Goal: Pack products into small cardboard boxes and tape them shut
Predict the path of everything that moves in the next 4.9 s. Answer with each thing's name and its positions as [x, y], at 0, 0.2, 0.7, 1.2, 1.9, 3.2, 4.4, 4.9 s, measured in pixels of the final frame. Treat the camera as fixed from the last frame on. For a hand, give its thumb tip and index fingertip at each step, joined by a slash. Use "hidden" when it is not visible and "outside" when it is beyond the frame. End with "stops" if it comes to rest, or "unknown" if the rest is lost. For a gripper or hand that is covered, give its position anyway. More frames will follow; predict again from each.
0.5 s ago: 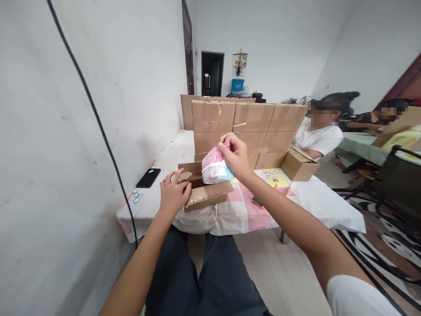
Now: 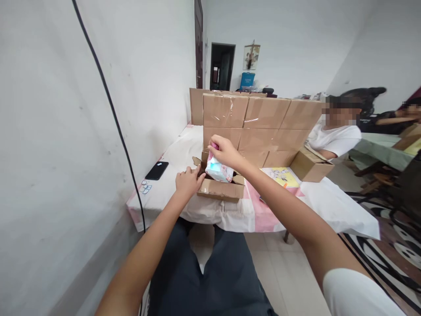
pink and white soft packet: [219, 168] [220, 170] [217, 174] [214, 178] [219, 179] [233, 186] hidden hidden
small cardboard box: [220, 183] [220, 185] [224, 185] [225, 184] [230, 185] [233, 189] stops
left hand: [205, 175]/[200, 166] [201, 173]/[201, 166] [201, 175]/[202, 169] [203, 176]/[203, 170] [205, 177]/[206, 171] [210, 178]/[213, 169] [214, 182]/[220, 178] [214, 182]/[218, 179]
right hand: [210, 147]/[216, 149] [207, 152]/[211, 153] [206, 175]/[207, 175] [222, 184]/[221, 181] [228, 183]/[225, 179] [254, 179]/[252, 171] [259, 183]/[258, 179] [257, 184]/[257, 179]

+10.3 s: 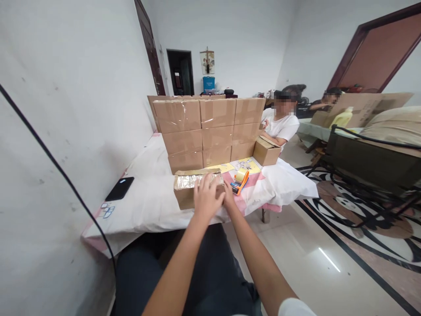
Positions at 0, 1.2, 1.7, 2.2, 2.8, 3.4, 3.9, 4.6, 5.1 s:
small cardboard box: [194, 190] [201, 174] [202, 178] stops
orange and blue tape dispenser: [239, 182] [244, 180] [248, 176] [246, 180] [241, 184] [242, 183] stops
left hand: [222, 192]/[219, 177] [212, 178]/[210, 168] [243, 185]/[243, 190] [238, 197]/[236, 192] [235, 201]/[230, 192] [236, 200]/[227, 192] [238, 200]/[233, 212] stops
right hand: [222, 182]/[219, 179] [242, 173]/[242, 173] [248, 170]/[243, 178] [249, 166]/[243, 176] [240, 169]/[238, 174] stops

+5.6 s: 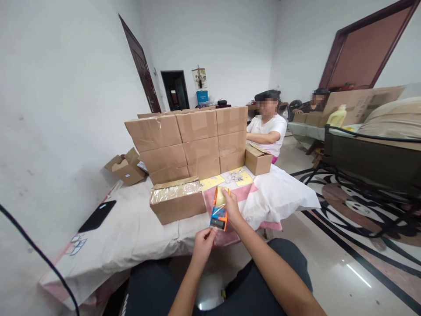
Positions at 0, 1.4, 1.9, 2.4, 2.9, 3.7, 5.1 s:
left hand: [216, 227]/[215, 241] [221, 229]/[214, 240] [220, 229]/[213, 240] [219, 231]/[215, 240] [211, 226]/[214, 242] [209, 227]/[210, 243] [208, 227]/[209, 244]

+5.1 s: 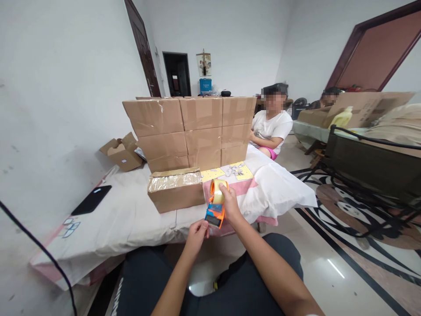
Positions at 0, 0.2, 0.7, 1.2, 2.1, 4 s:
orange and blue tape dispenser: [216, 205] [216, 204] [218, 203] [217, 199] [208, 188] [214, 187]
left hand: [207, 219]/[207, 236] [207, 220]/[207, 236] [209, 220]/[205, 234] [208, 219]/[205, 233] [192, 212]/[194, 223] [173, 209]/[182, 214]
right hand: [220, 183]/[217, 191] [219, 183]/[215, 191] [223, 180]/[220, 186] [220, 182]/[217, 184] [209, 179]/[207, 178] [216, 178]/[217, 182]

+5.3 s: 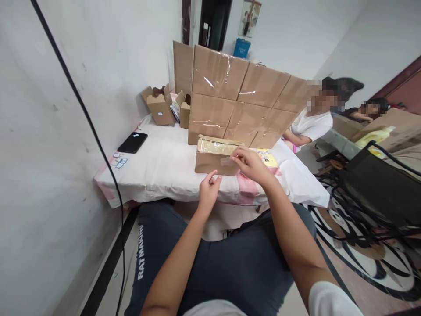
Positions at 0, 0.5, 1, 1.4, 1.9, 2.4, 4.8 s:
strip of clear tape: [226, 162] [219, 143] [220, 145] [221, 146] hidden hidden hidden
left hand: [221, 176]/[219, 172] [215, 169]/[212, 161] [225, 159]/[226, 150] [224, 160]/[225, 152] [225, 160]/[227, 148] [219, 162]/[217, 146] [172, 111]/[151, 100]
right hand: [232, 159]/[231, 162] [222, 140]/[225, 143] [218, 142]/[219, 144] [231, 142]/[230, 138] [235, 170]/[240, 141] [242, 168]/[249, 151] [172, 114]/[177, 110]

